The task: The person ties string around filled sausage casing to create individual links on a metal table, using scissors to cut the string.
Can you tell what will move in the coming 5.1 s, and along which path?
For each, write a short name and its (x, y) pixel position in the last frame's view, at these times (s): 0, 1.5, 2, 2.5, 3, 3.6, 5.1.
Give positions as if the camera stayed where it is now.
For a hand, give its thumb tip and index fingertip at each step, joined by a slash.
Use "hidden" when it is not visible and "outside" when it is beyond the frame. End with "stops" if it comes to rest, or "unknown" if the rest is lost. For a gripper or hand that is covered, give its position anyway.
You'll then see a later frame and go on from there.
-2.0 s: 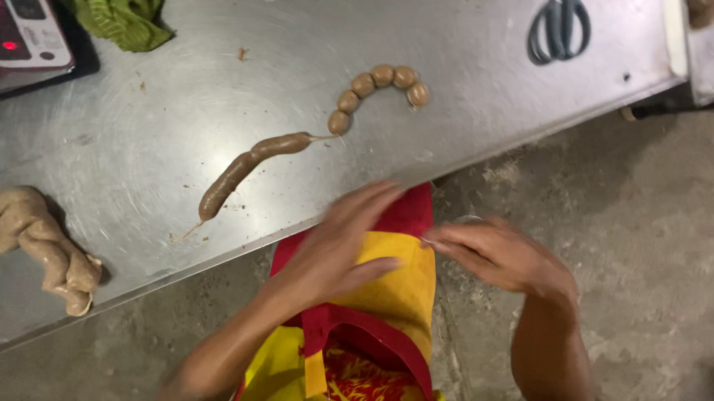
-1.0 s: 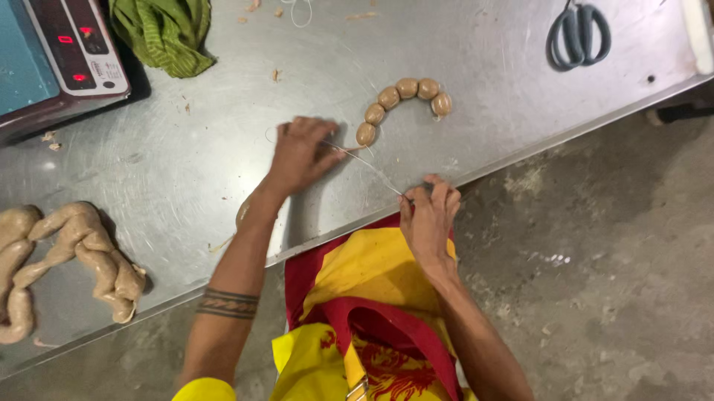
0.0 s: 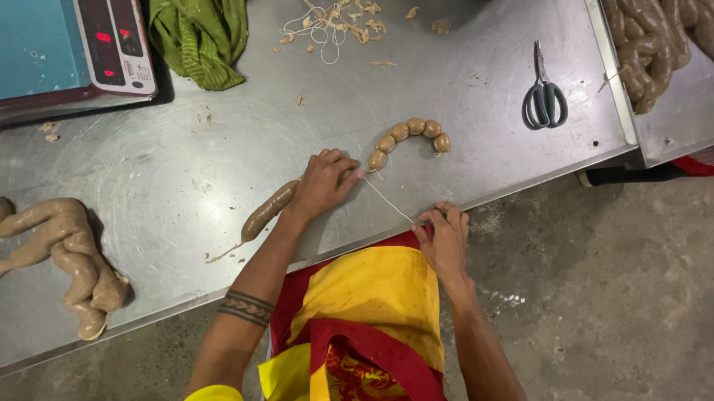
sausage strand with tied links: (368, 169) (354, 174) (359, 167) (355, 171) (351, 169) (343, 171) (326, 175)
long white string: (389, 202) (360, 215) (406, 279) (419, 235) (427, 271) (440, 262) (412, 278)
left hand: (360, 177)/(356, 168) (364, 180)/(347, 154) (359, 176)/(366, 152) (364, 196)/(358, 185) (353, 174)/(363, 168) (344, 186)/(353, 183) (336, 174)/(330, 158)
right hand: (414, 229)/(426, 213) (349, 253)/(346, 201) (513, 371)/(505, 371) (569, 198)/(563, 175) (505, 372)/(493, 369) (542, 346)/(540, 337) (500, 345)/(497, 344)

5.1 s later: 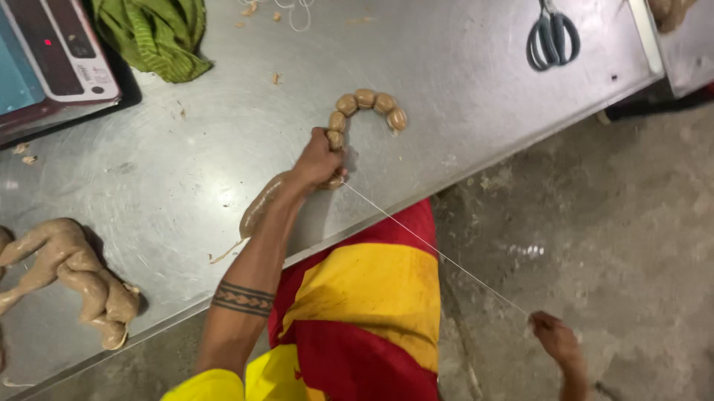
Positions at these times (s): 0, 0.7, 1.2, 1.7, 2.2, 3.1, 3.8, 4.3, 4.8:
sausage strand with tied links: (335, 154) (347, 134) (351, 143) (350, 147) (326, 130) (350, 126) (367, 90) stops
long white string: (435, 250) (413, 207) (448, 166) (333, 196) (423, 241) (402, 166) stops
black-handled scissors: (551, 32) (551, 32) (551, 32) (551, 32) (551, 32) (551, 32) (586, 38) hidden hidden
left hand: (345, 151)/(337, 134) (347, 153)/(329, 126) (355, 155)/(337, 134) (348, 147)/(327, 131) (331, 116)/(335, 115) (243, 199)/(247, 200) outside outside (164, 227)/(134, 206)
right hand: (533, 313)/(530, 312) (495, 205)/(499, 195) (595, 191)/(613, 162) (361, 247)/(358, 192) (553, 340)/(551, 326) (436, 85)/(430, 61) (577, 75)/(588, 64) unknown

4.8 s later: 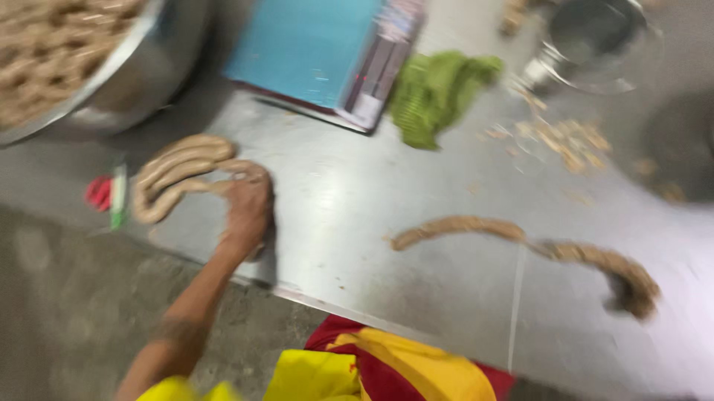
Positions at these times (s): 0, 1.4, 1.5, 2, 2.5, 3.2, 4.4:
sausage strand with tied links: (531, 244) (517, 196) (516, 200) (521, 205) (523, 204) (510, 208) (513, 197)
long white string: (515, 306) (515, 306) (515, 306) (515, 306) (515, 306) (535, 276) (524, 328)
left hand: (279, 196)/(273, 171) (357, 253)/(354, 261) (370, 246)/(370, 258) (394, 224)/(399, 237) (388, 220)/(383, 240) (465, 227)/(492, 218) (494, 205)/(520, 210)
right hand: (673, 334)/(696, 336) (383, 253)/(373, 252) (379, 256)/(371, 261) (376, 255)/(390, 235) (404, 203)/(412, 171) (544, 312)/(566, 319) outside

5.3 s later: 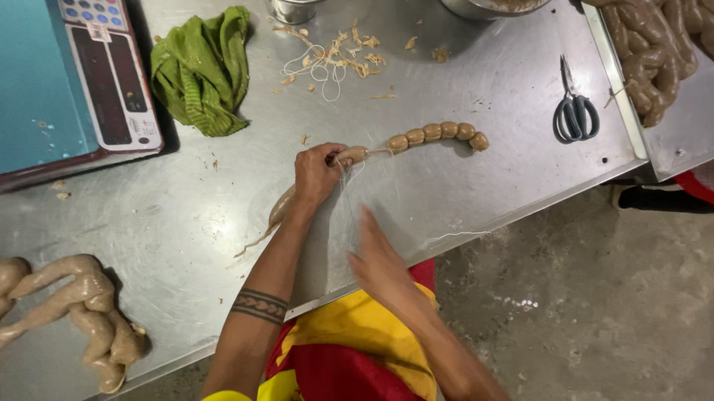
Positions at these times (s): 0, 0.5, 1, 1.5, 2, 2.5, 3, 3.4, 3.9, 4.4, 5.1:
sausage strand with tied links: (377, 150) (377, 151) (382, 161) (373, 152) (370, 153) (370, 164) (377, 157) (372, 153) (385, 159) (374, 155) (385, 159)
long white string: (385, 228) (408, 208) (427, 191) (411, 256) (408, 268) (398, 262) (414, 258) (435, 222) (419, 226) (400, 274) (435, 213)
left hand: (345, 157)/(345, 141) (347, 176)/(368, 174) (349, 185)/(366, 165) (352, 172)/(357, 169) (347, 171)/(357, 170) (341, 181)/(352, 179) (345, 177)/(365, 173) (339, 182)/(360, 171) (332, 167)/(331, 140) (329, 186)/(348, 178) (318, 189)/(299, 160)

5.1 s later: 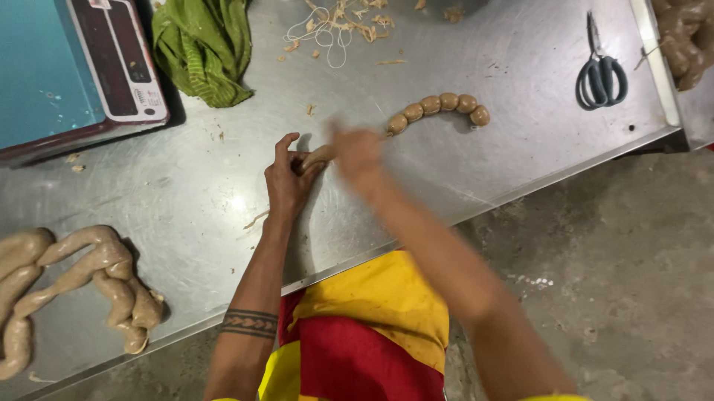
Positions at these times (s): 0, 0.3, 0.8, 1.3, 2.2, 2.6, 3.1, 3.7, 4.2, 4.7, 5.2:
sausage strand with tied links: (387, 133) (369, 127) (369, 132) (366, 136) (368, 140) (375, 146) (370, 140) (373, 142) (375, 148) (366, 139) (374, 150)
long white string: (441, 189) (379, 235) (438, 263) (436, 219) (435, 196) (434, 185) (347, 253) (437, 261) (369, 243) (374, 243) (444, 258)
left hand: (319, 165)/(298, 135) (307, 153)/(298, 144) (314, 169)/(328, 161) (306, 180)/(319, 163) (300, 181)/(315, 174) (294, 200)/(271, 165) (284, 195)/(278, 190) (302, 208)/(314, 199) (344, 275)/(355, 259) (296, 193)/(277, 188) (298, 210)/(288, 212)
right hand: (347, 130)/(336, 91) (465, 329)/(459, 303) (541, 374)/(534, 365) (631, 281)/(609, 264) unknown

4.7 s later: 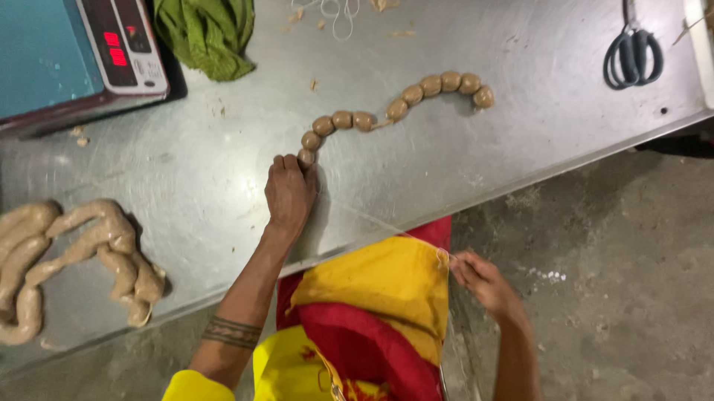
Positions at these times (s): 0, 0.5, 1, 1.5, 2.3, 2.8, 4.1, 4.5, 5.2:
sausage strand with tied links: (382, 123) (389, 134) (400, 129) (401, 139) (401, 139) (402, 142) (390, 145) (411, 148) (394, 143)
long white string: (385, 225) (453, 242) (451, 186) (386, 217) (366, 220) (410, 214) (425, 227) (404, 236) (404, 236)
left hand: (311, 175)/(294, 170) (314, 192)/(303, 194) (310, 185)/(305, 190) (349, 259)/(372, 238) (323, 185)/(306, 172) (317, 186)/(313, 180) (302, 200)/(296, 205) (269, 212)/(269, 207) (286, 207)/(286, 200)
right hand: (462, 273)/(455, 277) (604, 317)/(586, 310) (570, 315)/(557, 300) (427, 287)/(408, 282) (430, 244)/(421, 244) (513, 255)/(500, 253) (544, 277)/(537, 271) (631, 288)/(625, 278) (591, 119)/(606, 125)

